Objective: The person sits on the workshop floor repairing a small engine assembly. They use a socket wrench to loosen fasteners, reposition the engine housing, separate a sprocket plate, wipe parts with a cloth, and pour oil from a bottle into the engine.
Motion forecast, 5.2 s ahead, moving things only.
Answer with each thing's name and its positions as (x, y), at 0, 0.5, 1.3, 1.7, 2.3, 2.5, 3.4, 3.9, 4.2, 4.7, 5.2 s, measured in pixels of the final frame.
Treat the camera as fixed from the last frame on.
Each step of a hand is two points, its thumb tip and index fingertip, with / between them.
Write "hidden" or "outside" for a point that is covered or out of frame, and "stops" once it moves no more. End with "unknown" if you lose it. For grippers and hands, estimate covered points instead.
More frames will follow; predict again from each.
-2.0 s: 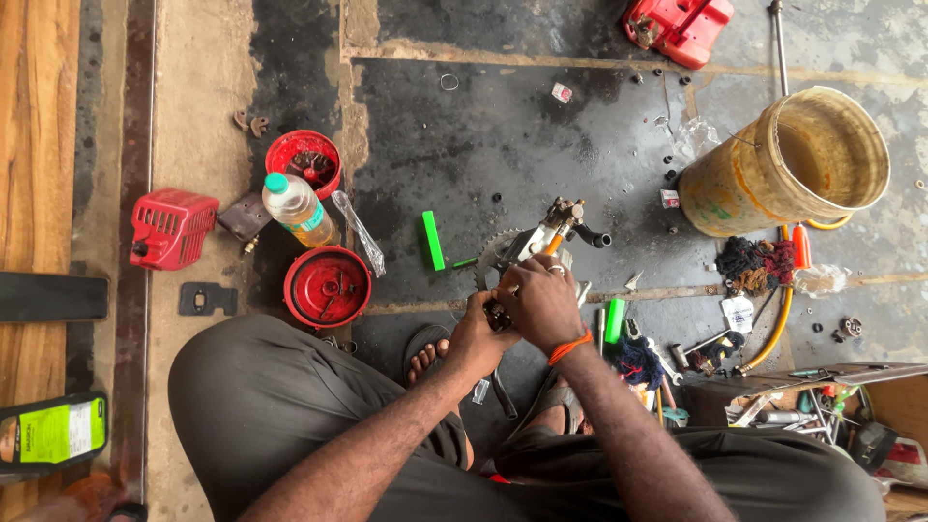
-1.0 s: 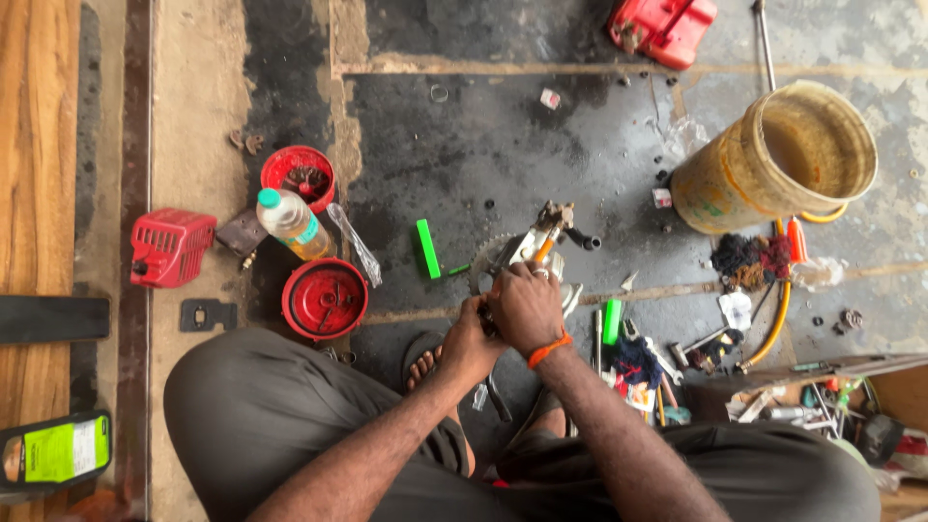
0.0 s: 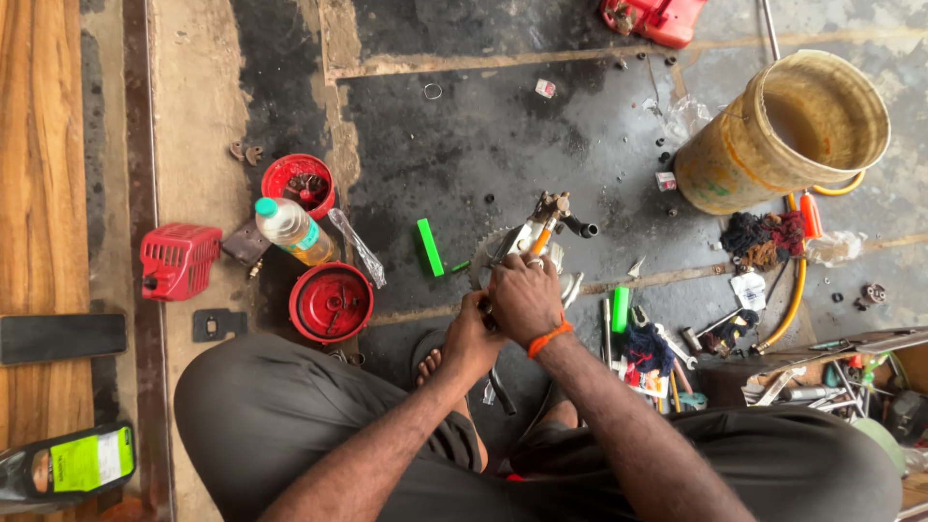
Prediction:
small metal engine assembly with sprocket and orange tube: (525, 248) (528, 264) (494, 248) (485, 245) (515, 256) (522, 261) (533, 262) (535, 263) (535, 262) (527, 261) (527, 261)
long T-handle socket wrench: (608, 334) (608, 334) (608, 334) (613, 389) (690, 410) (687, 380) (667, 220) (627, 256) (615, 259) (570, 297) (558, 276)
left hand: (513, 329)/(489, 299) (509, 310)/(483, 281) (461, 291)/(459, 288) (447, 294)/(441, 287) (489, 301)/(468, 283) (495, 305)/(471, 290) (524, 301)/(492, 280) (522, 303)/(492, 283) (518, 303)/(492, 286) (516, 299)/(488, 286) (510, 302)/(482, 287)
right hand: (493, 292)/(502, 286) (647, 215)/(615, 213) (560, 434)/(551, 430) (564, 425)/(579, 424) (687, 428)/(658, 413) (732, 377)/(699, 384) (907, 158)/(839, 232) (865, 188)/(754, 263) (796, 202)/(685, 187) (601, 255)/(550, 309) (591, 280)/(591, 189)

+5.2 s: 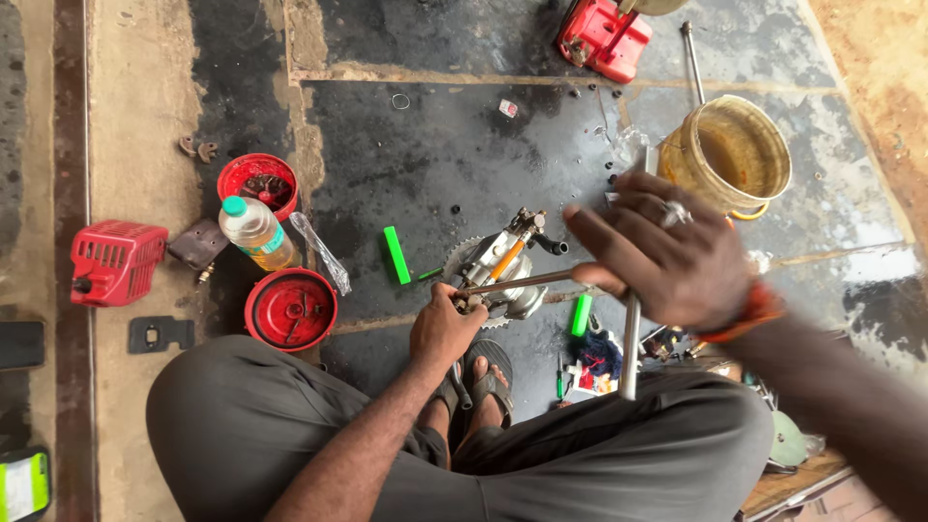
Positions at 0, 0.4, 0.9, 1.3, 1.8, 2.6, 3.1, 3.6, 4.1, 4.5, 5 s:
small metal engine assembly with sprocket and orange tube: (497, 270) (496, 262) (502, 270) (502, 274) (502, 269) (462, 302) (481, 288) (501, 272) stops
long T-handle socket wrench: (558, 277) (573, 288) (582, 281) (564, 309) (548, 302) (574, 341) (533, 326) (560, 260) (598, 295) (589, 294) (585, 305)
left hand: (481, 309)/(453, 295) (483, 311)/(454, 297) (489, 302)/(459, 293) (491, 307)/(459, 296) (490, 302)/(462, 294) (466, 303)/(435, 285) (463, 302)/(441, 304) (486, 299)/(454, 268) (476, 304)/(454, 266) stops
right hand: (587, 281)/(588, 199) (603, 230)/(528, 270) (581, 302)/(595, 228) (590, 376)/(525, 305) (557, 304)/(556, 274) (544, 316)/(481, 231) (480, 274)/(506, 252) (735, 224)/(613, 247) (782, 289)/(663, 322) (719, 252)/(655, 263) (624, 291)/(602, 234)

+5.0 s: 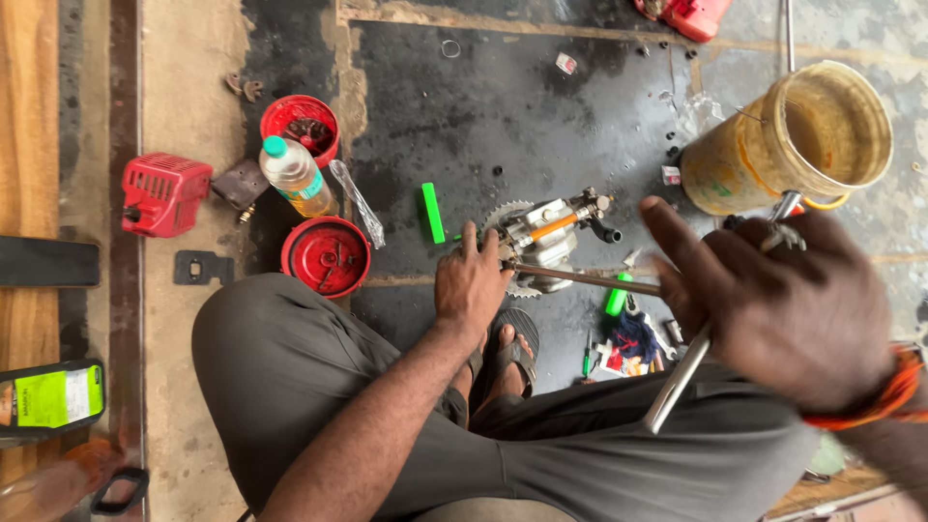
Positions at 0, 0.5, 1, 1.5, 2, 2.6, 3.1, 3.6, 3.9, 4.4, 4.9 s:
small metal engine assembly with sprocket and orange tube: (539, 241) (534, 240) (522, 236) (522, 244) (525, 228) (506, 266) (519, 233) (537, 242) (536, 241) (525, 237) (524, 236)
long T-handle socket wrench: (624, 286) (579, 279) (587, 290) (569, 237) (529, 252) (552, 201) (658, 362) (609, 269) (618, 271) (726, 254) (751, 241)
left hand: (510, 275)/(487, 229) (507, 270)/(484, 229) (493, 271)/(474, 231) (490, 268)/(467, 229) (492, 264)/(474, 231) (491, 271)/(473, 223) (492, 274)/(477, 233) (502, 271)/(485, 226) (503, 266)/(486, 231) (480, 262)/(472, 213) (539, 249)/(518, 195)
right hand: (673, 276)/(657, 210) (613, 296)/(584, 213) (605, 444)/(558, 262) (578, 243)/(640, 183) (539, 296)/(521, 270) (585, 272)/(531, 206) (572, 373)/(604, 284) (618, 274)/(648, 261) (655, 254)/(655, 224) outside/(833, 250) outside/(827, 235)

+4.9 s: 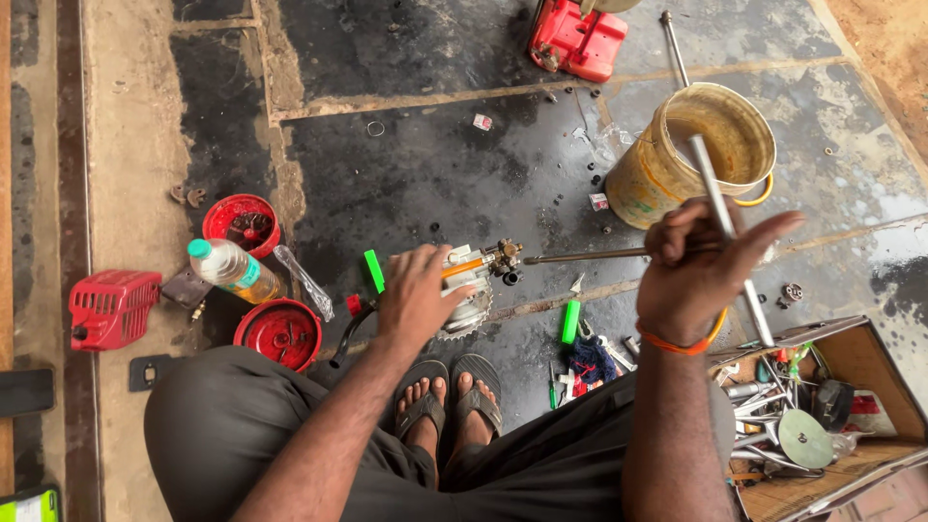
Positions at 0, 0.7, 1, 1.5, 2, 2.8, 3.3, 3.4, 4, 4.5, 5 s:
long T-handle socket wrench: (626, 254) (592, 249) (602, 245) (607, 276) (600, 270) (592, 281) (608, 275) (612, 271) (611, 274) (694, 264) (637, 225)
left hand: (471, 293)/(443, 247) (508, 276)/(497, 242) (509, 287)/(502, 251) (511, 292)/(507, 258) (519, 316)/(519, 273) (504, 285)/(507, 268) (513, 294)/(514, 270) (519, 300)/(516, 268) (513, 298)/(507, 271) (512, 290)/(510, 264) (518, 282)/(514, 260)
right hand: (800, 235)/(685, 237) (671, 216)/(624, 216) (663, 212)/(675, 165) (620, 244)/(607, 268) (685, 261)/(707, 182) (617, 281)/(587, 258) (664, 226)/(683, 204) (674, 231)/(669, 201) (671, 211)/(675, 242) (869, 229)/(829, 217) (834, 174)/(732, 193)

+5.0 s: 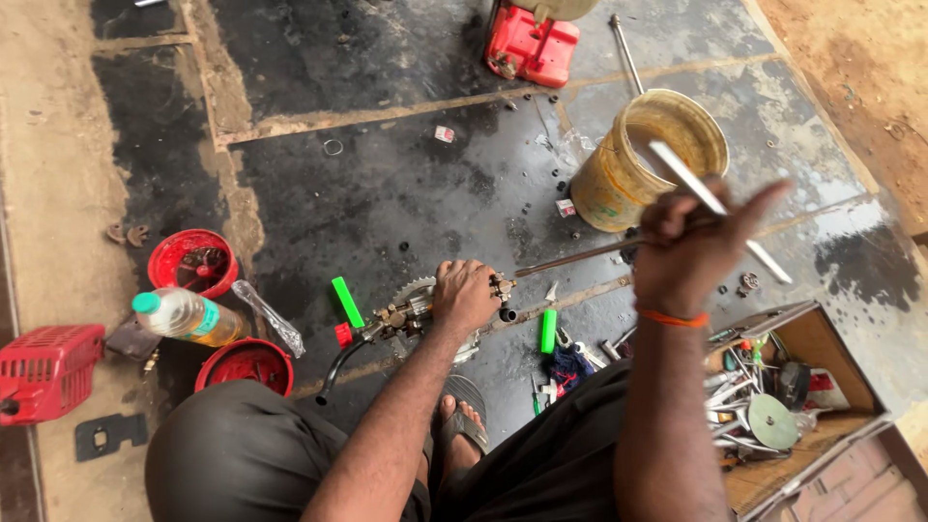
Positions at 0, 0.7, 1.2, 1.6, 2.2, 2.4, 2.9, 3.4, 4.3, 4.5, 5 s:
long T-handle socket wrench: (616, 246) (571, 247) (574, 242) (565, 267) (564, 267) (586, 260) (564, 282) (573, 275) (579, 266) (575, 276) (578, 288)
left hand: (497, 298)/(490, 276) (506, 301)/(490, 275) (508, 302)/(489, 276) (510, 310)/(493, 284) (507, 333)/(486, 290) (506, 331)/(486, 291) (511, 332)/(486, 289) (512, 325)/(485, 277) (495, 334)/(489, 291) (497, 332)/(487, 290) (510, 349)/(492, 298)
right hand: (800, 193)/(705, 213) (633, 182)/(591, 187) (603, 186)/(609, 153) (594, 275)/(580, 241) (579, 239)/(555, 202) (629, 179)/(641, 168) (583, 346)/(574, 242) (596, 289)/(607, 243) (586, 229)/(570, 197) (614, 280)/(573, 213) (602, 268)/(631, 268)

